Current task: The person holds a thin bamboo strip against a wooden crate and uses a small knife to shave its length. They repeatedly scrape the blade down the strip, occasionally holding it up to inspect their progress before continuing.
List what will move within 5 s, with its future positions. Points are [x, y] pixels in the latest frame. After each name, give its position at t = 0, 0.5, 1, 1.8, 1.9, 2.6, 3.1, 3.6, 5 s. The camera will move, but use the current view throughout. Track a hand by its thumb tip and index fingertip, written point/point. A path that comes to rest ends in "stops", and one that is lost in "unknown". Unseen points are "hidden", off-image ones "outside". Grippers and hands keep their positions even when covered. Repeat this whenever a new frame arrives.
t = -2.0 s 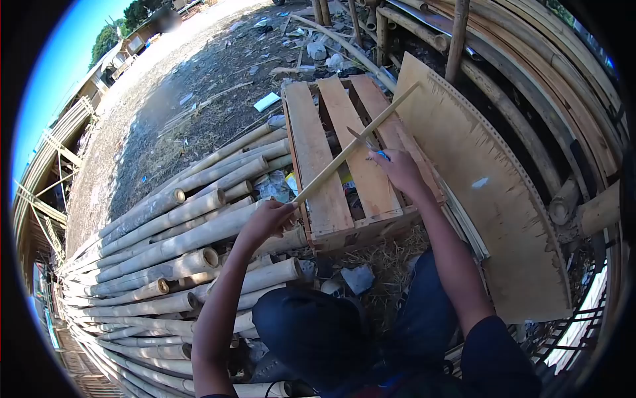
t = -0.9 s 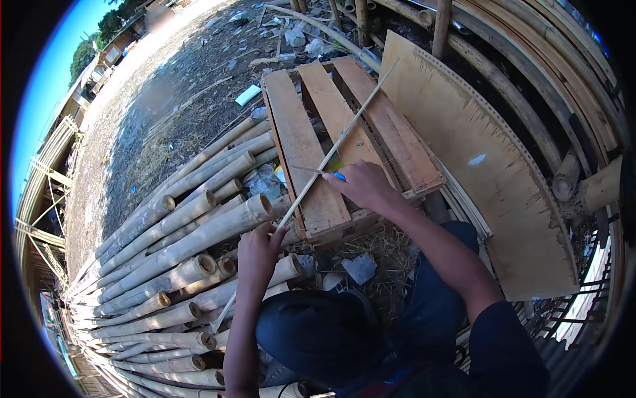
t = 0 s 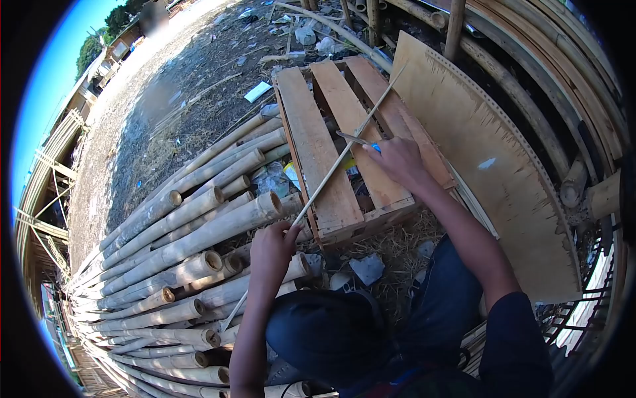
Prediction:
small knife with blue handle: [365, 143] [363, 145] [358, 112] [390, 102] [365, 122] [358, 141] [376, 124] [381, 123] [373, 118]
left hand: [300, 225]/[294, 236] [299, 224]/[289, 231] [295, 228]/[279, 236] [291, 227]/[283, 237] [294, 228]/[289, 239] stops
right hand: [368, 148]/[385, 155] [366, 146]/[384, 149] [358, 132]/[367, 128] [395, 104]/[398, 119] [370, 128]/[381, 143] [357, 145]/[380, 159] [373, 125]/[394, 134] [379, 123]/[398, 137] [371, 130]/[387, 135]

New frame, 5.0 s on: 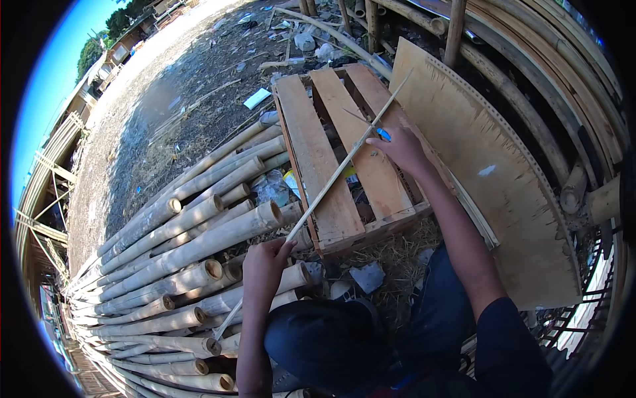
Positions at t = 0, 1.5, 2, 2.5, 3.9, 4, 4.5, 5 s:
small knife with blue handle: [374, 127] [401, 119] [402, 119] [399, 121] [379, 121] [379, 121] [387, 128] [339, 173]
right hand: [372, 140]/[387, 145] [392, 139]/[404, 135] [392, 140]/[404, 136] [394, 145]/[402, 138] [386, 152]/[392, 144] [385, 152]/[392, 144] [388, 150]/[397, 148] [339, 180]/[360, 184]

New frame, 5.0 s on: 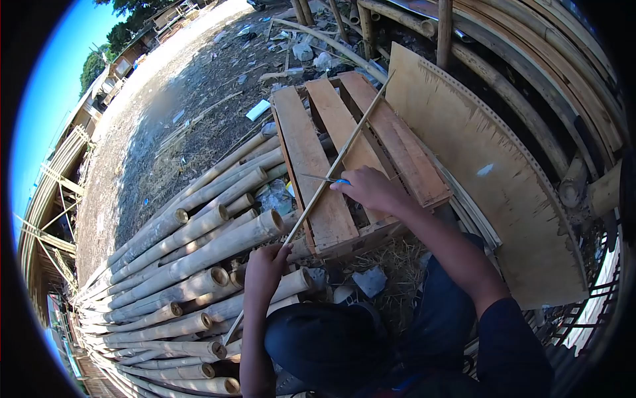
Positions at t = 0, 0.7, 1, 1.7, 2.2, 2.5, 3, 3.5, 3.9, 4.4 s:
small knife with blue handle: [333, 180] [350, 161] [343, 174] [334, 183] [350, 163] [338, 174] [350, 158] [345, 159] [350, 151] [354, 153]
left hand: [288, 245]/[287, 259] [291, 247]/[279, 251] [290, 248]/[275, 253] [289, 247]/[274, 257] [290, 247]/[275, 256] [291, 244]/[275, 253] [290, 248]/[273, 258] [289, 243]/[274, 252] [289, 244]/[277, 251] [289, 246]/[277, 247]
right hand: [332, 187]/[354, 190] [348, 166]/[369, 174] [344, 176]/[365, 182] [332, 186]/[354, 194] [349, 164]/[371, 175] [338, 179]/[363, 180] [347, 171]/[368, 176] [347, 166]/[367, 167] [351, 158]/[369, 157] [363, 164]/[372, 158]

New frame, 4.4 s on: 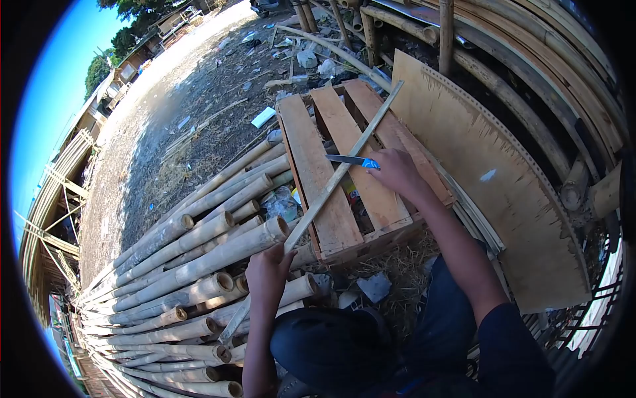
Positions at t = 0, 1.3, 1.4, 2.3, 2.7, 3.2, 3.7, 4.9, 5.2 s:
small knife with blue handle: [359, 161] [323, 202] [343, 172] [322, 146] [367, 143] [309, 219] [344, 175] [308, 224] [334, 188]
left hand: [295, 252]/[283, 253] [292, 248]/[283, 260] [293, 247]/[283, 259] [294, 249]/[276, 260] [293, 248]/[284, 262] [295, 247]/[291, 266] [293, 248]/[289, 263] [294, 248]/[289, 266] [295, 248]/[292, 268]
right hand: [367, 171]/[376, 166] [320, 206]/[347, 214] [337, 176]/[362, 188] [332, 158]/[336, 154] [368, 142]/[383, 162] [309, 221]/[334, 227] [342, 179]/[364, 189] [310, 227]/[338, 232] [333, 193]/[357, 201]

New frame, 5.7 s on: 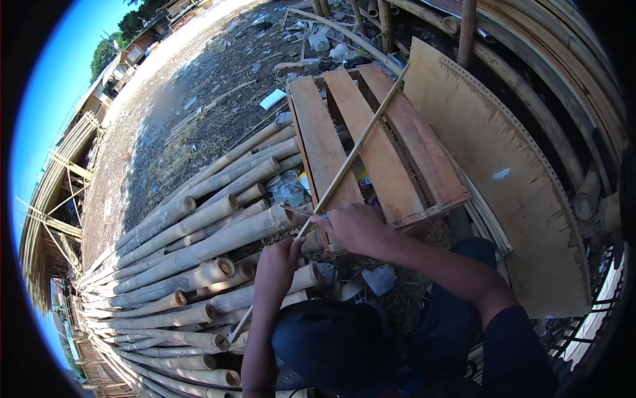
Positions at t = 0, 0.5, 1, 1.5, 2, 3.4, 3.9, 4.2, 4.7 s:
small knife with blue handle: [313, 215] [364, 153] [322, 212] [339, 190] [347, 177] [329, 201] [330, 194] [365, 157] [325, 197]
right hand: [315, 217]/[343, 229] [359, 158]/[382, 174] [317, 213]/[348, 217] [335, 192]/[364, 202] [351, 177]/[376, 187] [330, 198]/[358, 209] [329, 194]/[352, 200] [363, 155]/[384, 171] [324, 204]/[351, 207]

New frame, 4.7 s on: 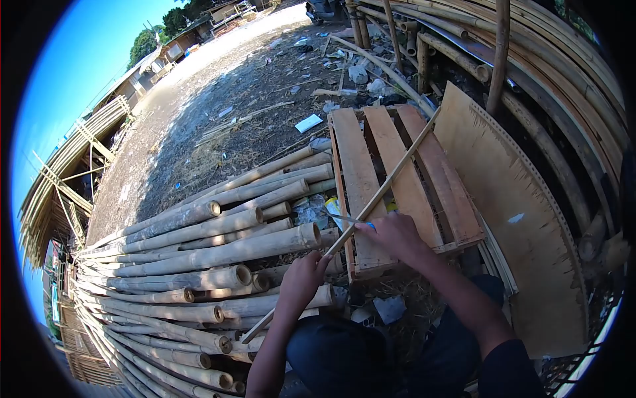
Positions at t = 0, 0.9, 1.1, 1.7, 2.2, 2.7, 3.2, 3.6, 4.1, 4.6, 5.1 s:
small knife with blue handle: [359, 222] [376, 203] [394, 194] [395, 192] [358, 227] [359, 225] [376, 204] [395, 189] [397, 184] [360, 222] [358, 223]
right hand: [358, 228]/[379, 235] [375, 204]/[396, 219] [390, 194]/[407, 211] [392, 186]/[407, 208] [354, 229]/[381, 241] [361, 222]/[386, 236] [374, 203]/[396, 220] [390, 187]/[407, 204] [394, 182]/[407, 200] [358, 222]/[382, 232] [358, 227]/[380, 236]

